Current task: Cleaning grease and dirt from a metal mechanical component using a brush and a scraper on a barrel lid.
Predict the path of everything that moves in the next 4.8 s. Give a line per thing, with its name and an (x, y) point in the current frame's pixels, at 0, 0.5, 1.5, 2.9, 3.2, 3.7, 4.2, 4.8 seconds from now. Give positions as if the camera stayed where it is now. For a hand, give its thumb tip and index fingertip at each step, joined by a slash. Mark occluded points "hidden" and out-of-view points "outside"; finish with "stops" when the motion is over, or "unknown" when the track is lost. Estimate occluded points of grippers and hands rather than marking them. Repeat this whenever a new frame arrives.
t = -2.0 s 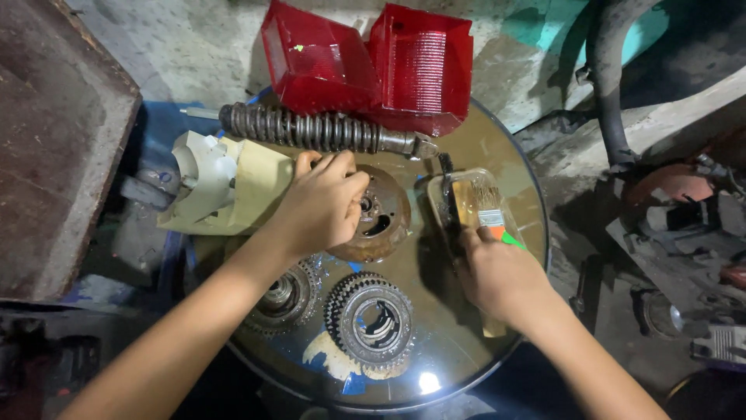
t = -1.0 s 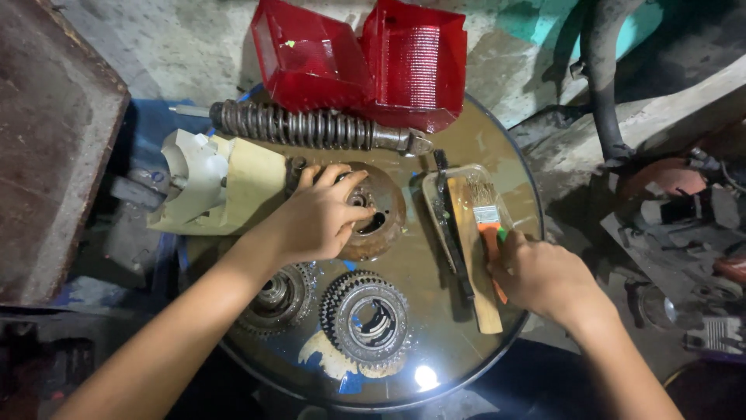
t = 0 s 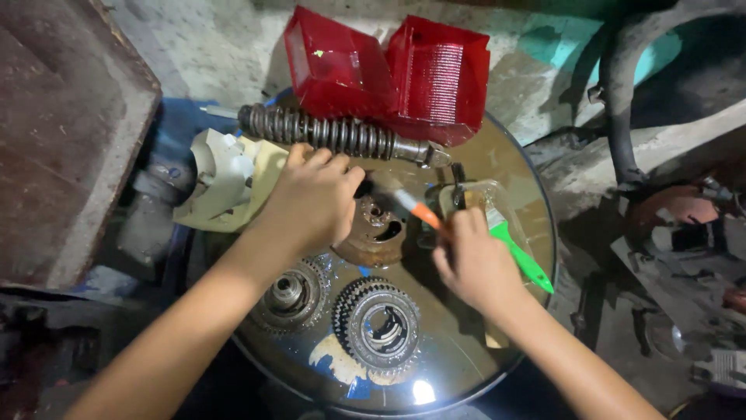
orange-handled paintbrush: (425, 215) (400, 223) (408, 289) (468, 220) (468, 224) stops
left hand: (347, 202)/(351, 186) (346, 190)/(351, 168) (350, 201)/(359, 182) (366, 216)/(365, 171) (363, 243)/(361, 197) (342, 252)/(346, 203) (373, 263)/(340, 209) (339, 253)/(343, 212)
right hand: (439, 253)/(452, 234) (422, 261)/(426, 235) (454, 344)/(435, 307) (495, 240)/(487, 232) (495, 247)/(488, 238) (493, 247)/(488, 238) (494, 249)/(486, 234) (498, 253)/(489, 237)

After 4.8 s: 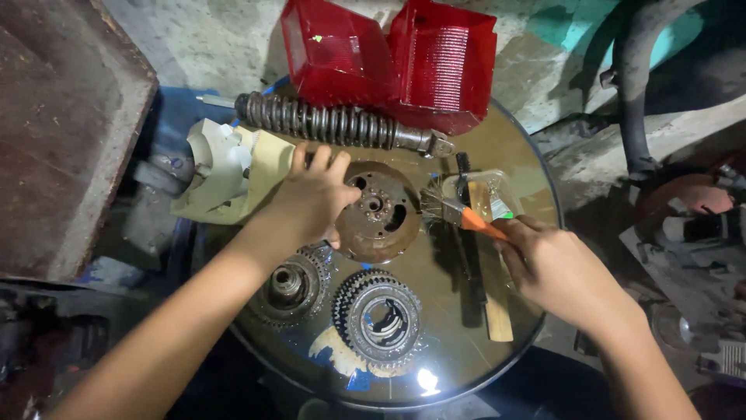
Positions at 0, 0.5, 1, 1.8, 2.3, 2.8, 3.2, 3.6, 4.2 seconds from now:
orange-handled paintbrush: (472, 219) (479, 216) (483, 215) (469, 220) (461, 215) (455, 223) (468, 221) (472, 222) (477, 218)
left hand: (339, 246)/(343, 204) (349, 252)/(334, 221) (358, 242)/(345, 211) (366, 212)/(366, 197) (373, 236)/(378, 210) (384, 207)/(373, 191) (383, 196)/(376, 177) (384, 213)/(377, 191) (363, 270)/(377, 215)
right hand: (501, 246)/(492, 230) (507, 243)/(498, 228) (512, 246)/(512, 237) (491, 248)/(484, 231) (485, 243)/(478, 228) (478, 250)/(477, 238) (491, 252)/(493, 241) (495, 256)/(498, 247) (501, 254)/(501, 242)

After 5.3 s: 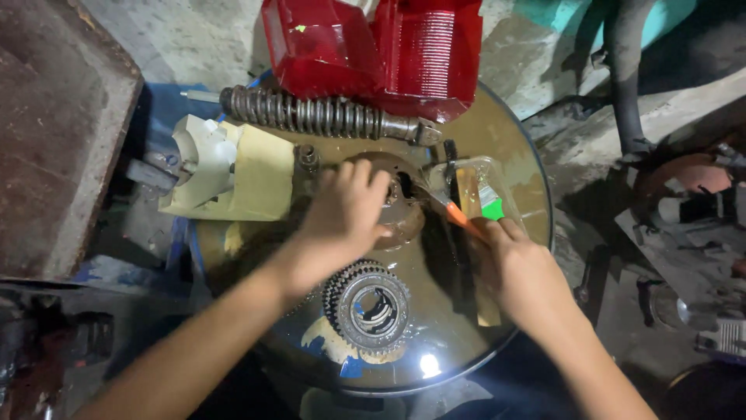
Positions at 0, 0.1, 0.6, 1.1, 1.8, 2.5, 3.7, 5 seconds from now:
orange-handled paintbrush: (458, 215) (464, 217) (412, 274) (457, 238) (401, 262) (401, 268) (458, 217) (458, 217)
left hand: (383, 231)/(380, 188) (359, 235)/(363, 199) (342, 226)/(350, 201) (380, 244)/(368, 213) (349, 219)/(378, 179) (353, 196)/(364, 164) (347, 190)/(350, 166) (347, 195)/(350, 180)
right hand: (476, 252)/(478, 231) (473, 246)/(478, 231) (434, 310)/(427, 270) (479, 262)/(478, 248) (449, 298)/(444, 268) (440, 300)/(438, 268) (497, 251)/(520, 229) (481, 287)/(480, 252)

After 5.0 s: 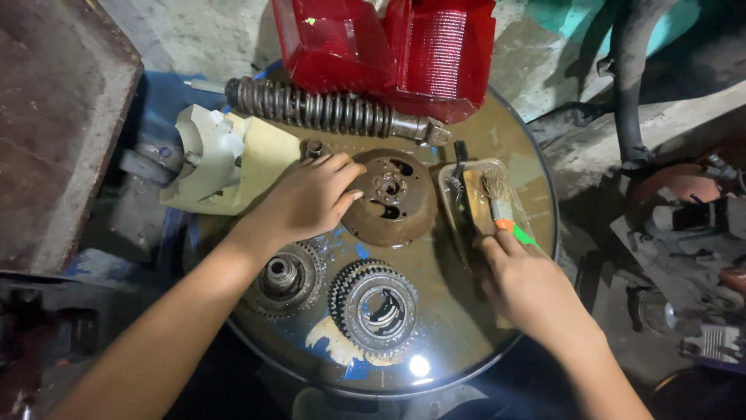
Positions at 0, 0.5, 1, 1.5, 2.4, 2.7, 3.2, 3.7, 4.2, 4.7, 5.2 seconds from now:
small black wire brush: (467, 224) (470, 218) (483, 218) (448, 199) (448, 183) (450, 179) (430, 194) (452, 169) (432, 199) (447, 179) (436, 201)
left hand: (357, 192)/(360, 177) (356, 196)/(361, 178) (360, 195)/(366, 174) (367, 210)/(370, 173) (362, 216)/(383, 183) (356, 218)/(383, 184) (352, 217)/(382, 183) (359, 218)/(375, 196) (359, 217)/(375, 194) (366, 218)/(377, 197) (372, 208)/(384, 187)
right hand: (487, 289)/(487, 253) (488, 257)/(480, 226) (499, 247)/(508, 228) (467, 231)/(464, 210) (491, 228)/(456, 193) (492, 230)/(457, 192) (479, 249)/(436, 209) (488, 222)/(478, 217) (474, 243)/(451, 230) (478, 217)/(469, 205) (483, 246)/(454, 206)

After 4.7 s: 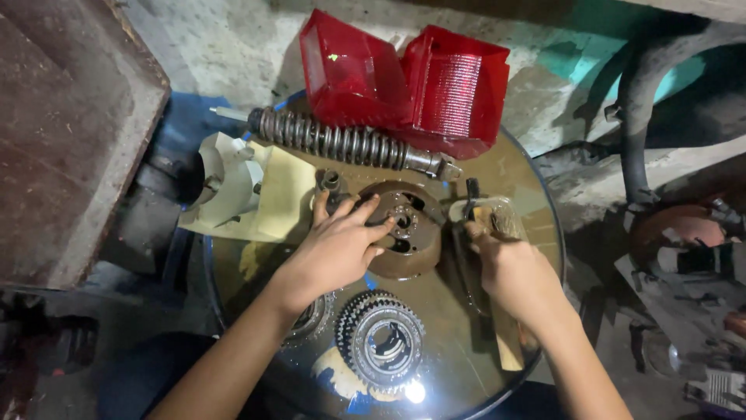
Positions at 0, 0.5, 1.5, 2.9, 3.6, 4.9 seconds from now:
small black wire brush: (460, 226) (447, 246) (460, 237) (450, 242) stops
left hand: (376, 251)/(387, 231) (383, 243)/(395, 223) (395, 251)/(413, 233) (395, 245)/(398, 231) (402, 249)/(399, 241) (410, 265)/(393, 244)
right hand: (486, 257)/(477, 245) (490, 286)/(462, 244) (493, 274)/(474, 235) (482, 287)/(466, 240) (476, 276)/(464, 240) (480, 275)/(472, 240)

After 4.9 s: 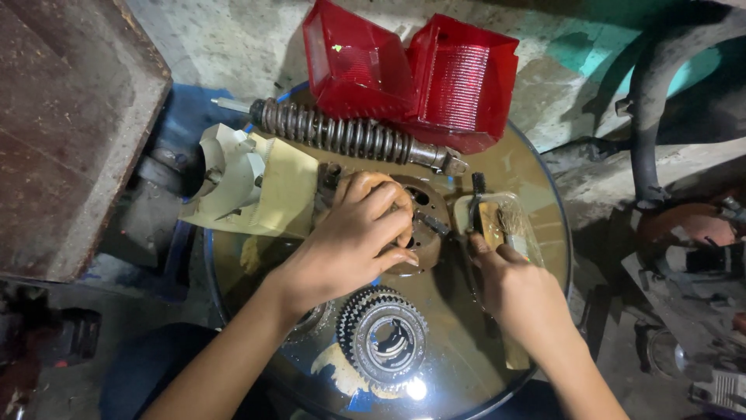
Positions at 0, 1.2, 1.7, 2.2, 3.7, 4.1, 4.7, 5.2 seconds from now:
small black wire brush: (458, 238) (454, 243) (463, 233) (470, 231) (535, 199) (535, 199) (510, 230) (436, 237)
left hand: (414, 261)/(397, 239) (419, 281)/(402, 220) (425, 284)/(408, 224) (432, 264)/(427, 257) (474, 244)/(472, 251) (449, 237)/(453, 246) (399, 231)/(398, 236) (377, 215)/(366, 209)
right hand: (485, 272)/(477, 236) (428, 278)/(425, 277) (441, 270)/(441, 268) (446, 264)/(445, 267) (535, 237)/(547, 208) (533, 238)/(547, 207) (507, 237)/(504, 220) (462, 274)/(439, 259)

